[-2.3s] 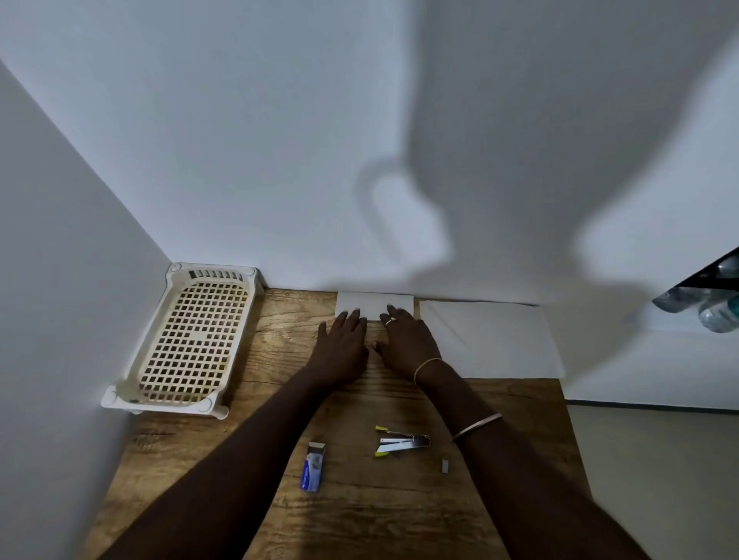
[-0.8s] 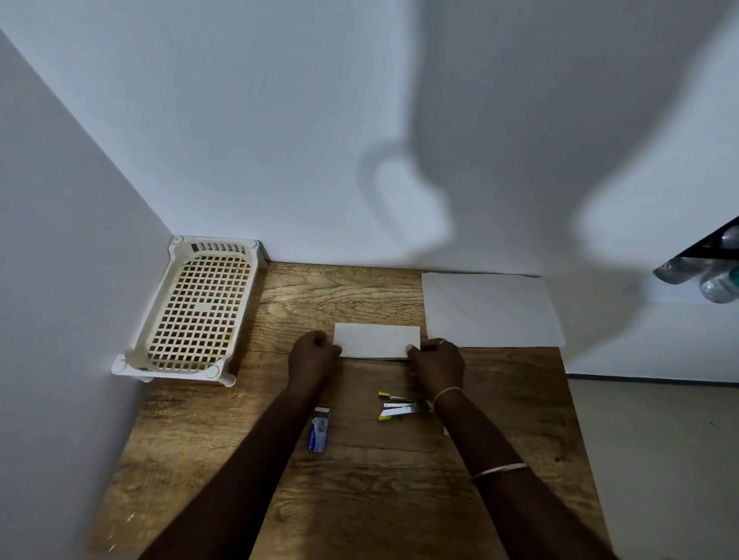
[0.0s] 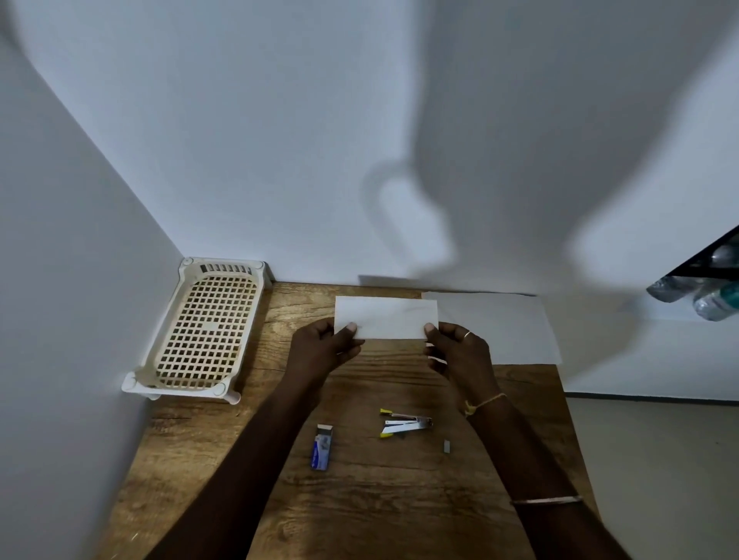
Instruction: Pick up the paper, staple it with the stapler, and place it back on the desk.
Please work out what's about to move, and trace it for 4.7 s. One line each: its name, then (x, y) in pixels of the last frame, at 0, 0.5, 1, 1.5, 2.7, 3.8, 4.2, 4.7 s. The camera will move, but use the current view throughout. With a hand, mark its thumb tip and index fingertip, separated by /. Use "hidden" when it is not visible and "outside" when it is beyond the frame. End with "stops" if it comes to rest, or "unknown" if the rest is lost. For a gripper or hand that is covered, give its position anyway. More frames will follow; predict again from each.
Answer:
small folded white paper: (386, 318) (389, 276) (380, 269) (389, 246) (385, 250) (397, 273) (388, 276) (388, 281)
metal stapler with yellow tips: (404, 424) (401, 423) (396, 386) (372, 312) (359, 324) (366, 315) (360, 322) (364, 339)
left hand: (354, 328)/(354, 324) (346, 291)/(349, 289) (337, 286)/(340, 285) (336, 263)/(340, 262) (332, 271)/(332, 270) (345, 294)/(348, 284) (349, 274)/(361, 295) (359, 285)/(360, 302)
right hand: (428, 327)/(428, 328) (397, 439)/(393, 406) (386, 396)/(384, 382) (368, 308)/(358, 299) (359, 317)/(350, 301) (364, 308)/(352, 311) (354, 312)/(345, 321) (354, 315)/(347, 328)

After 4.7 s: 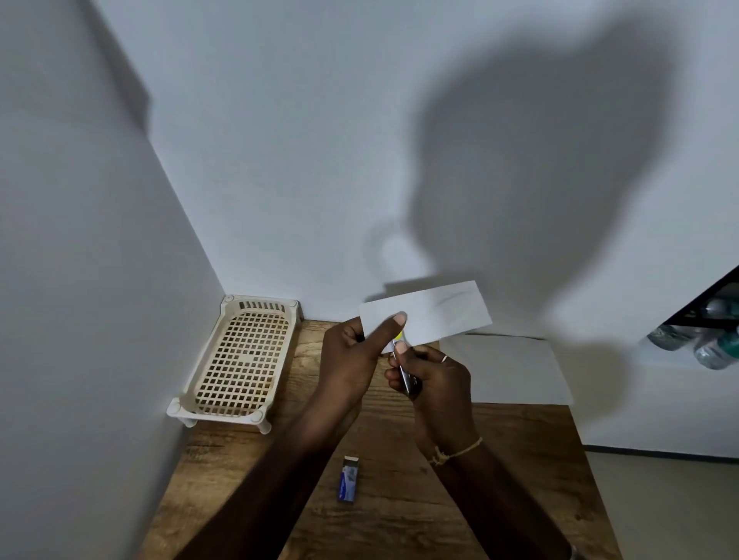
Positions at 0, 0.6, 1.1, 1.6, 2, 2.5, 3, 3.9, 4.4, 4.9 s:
small folded white paper: (426, 315) (425, 317) (418, 314) (417, 324) (423, 344) (426, 351) (431, 349) (417, 364) (409, 390) (404, 392)
metal stapler with yellow tips: (405, 364) (402, 354) (404, 367) (423, 391) (428, 440) (426, 459) stops
left hand: (403, 317)/(401, 332) (389, 322)/(397, 330) (379, 318)/(386, 318) (380, 328)/(383, 326) (387, 347)/(390, 351) (389, 353)/(392, 355) (393, 350)/(397, 348) (386, 360)/(385, 359) (380, 388)/(373, 387) (378, 388)/(361, 375)
right hand: (396, 344)/(390, 355) (401, 346)/(389, 346) (405, 361)/(396, 351) (413, 396)/(414, 380) (424, 457)/(424, 433) (426, 474)/(423, 444) (426, 478)/(429, 436) (451, 368)/(455, 368) (439, 391)/(446, 392) (432, 392)/(446, 401)

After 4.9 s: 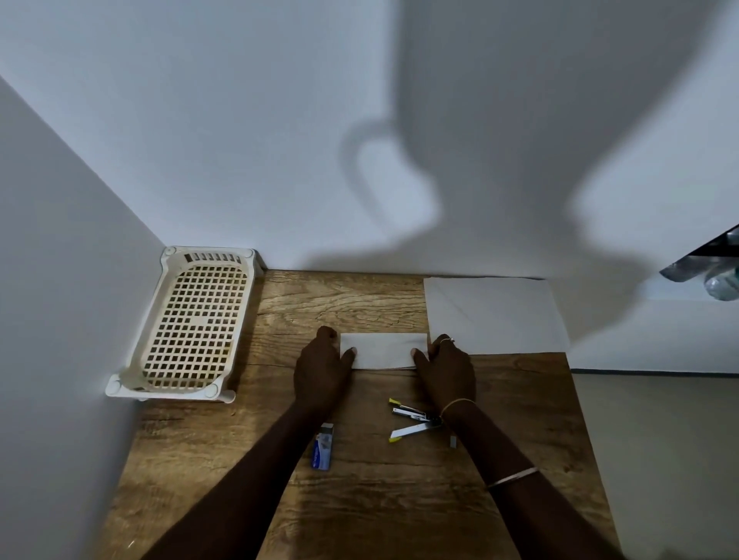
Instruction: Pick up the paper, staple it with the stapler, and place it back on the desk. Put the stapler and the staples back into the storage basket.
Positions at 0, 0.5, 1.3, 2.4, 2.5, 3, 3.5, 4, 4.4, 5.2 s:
small folded white paper: (383, 350) (383, 347) (383, 289) stops
left hand: (353, 347)/(334, 333) (375, 386)/(375, 354) (377, 325)/(373, 294) (319, 424)/(328, 393) (320, 438)/(323, 404) (331, 473)/(319, 418) (333, 485)/(312, 422) (334, 483)/(322, 429) stops
right hand: (415, 348)/(430, 357) (394, 367)/(395, 347) (389, 315)/(389, 299) (438, 409)/(438, 394) (445, 424)/(442, 415) (450, 435)/(443, 432) (440, 454)/(448, 448) (431, 465)/(435, 462) (419, 469)/(418, 463) (356, 447)/(351, 437)

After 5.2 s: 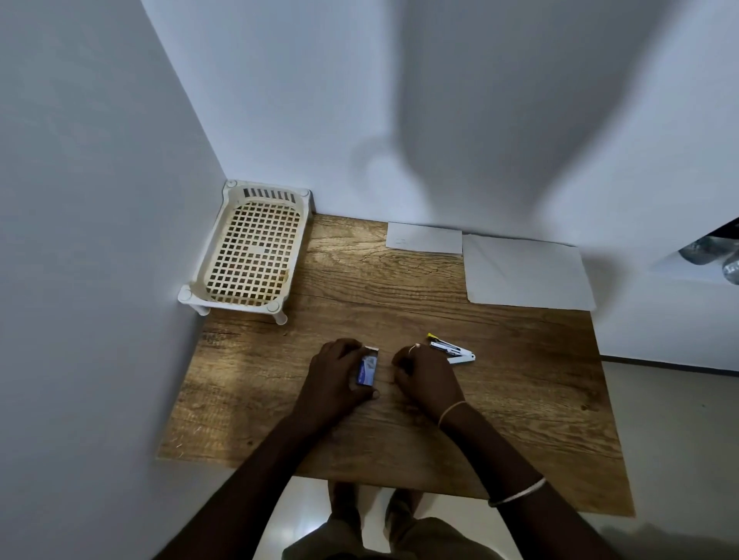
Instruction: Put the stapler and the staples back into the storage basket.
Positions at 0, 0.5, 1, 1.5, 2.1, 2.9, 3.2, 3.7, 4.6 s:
right hand: (400, 368)/(395, 361) (404, 384)/(408, 383) (377, 361)/(382, 360) (369, 349)/(372, 345) (378, 349)/(374, 348) (385, 354)/(372, 336) (400, 347)/(384, 334) (387, 351)/(377, 338) (378, 346)/(373, 346)

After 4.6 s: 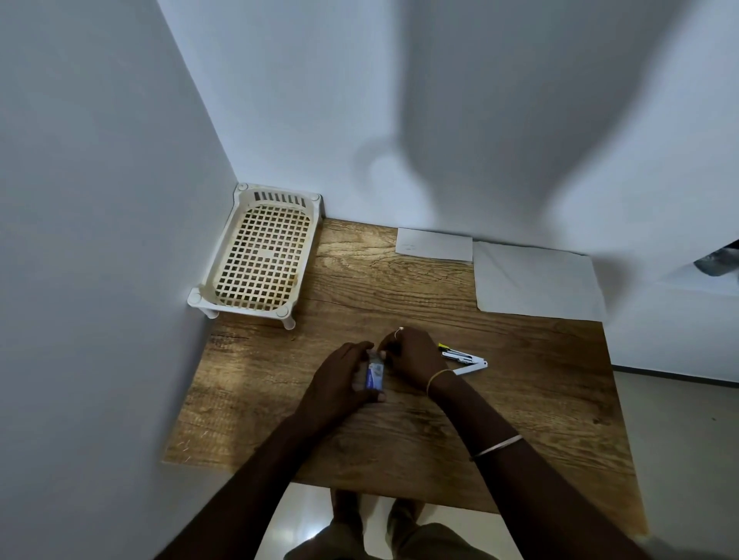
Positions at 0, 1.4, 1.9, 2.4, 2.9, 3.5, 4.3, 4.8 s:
metal stapler with yellow tips: (463, 361) (463, 361) (463, 361) (458, 365) (451, 364) (368, 278) (268, 217) (266, 212)
small blue staple box: (375, 373) (377, 379) (407, 362) (457, 364) (448, 364) (364, 277) (268, 217) (267, 212)
left hand: (390, 396)/(372, 342) (385, 396)/(378, 353) (405, 378)/(404, 325) (429, 392)/(430, 342) (422, 387)/(424, 342) (355, 311)/(340, 280) (269, 275)/(255, 247) (268, 271)/(255, 243)
right hand: (387, 353)/(381, 353) (389, 368)/(385, 366) (417, 365)/(407, 341) (455, 374)/(458, 349) (448, 371)/(446, 347) (363, 285)/(365, 272) (269, 224)/(272, 211) (266, 223)/(274, 208)

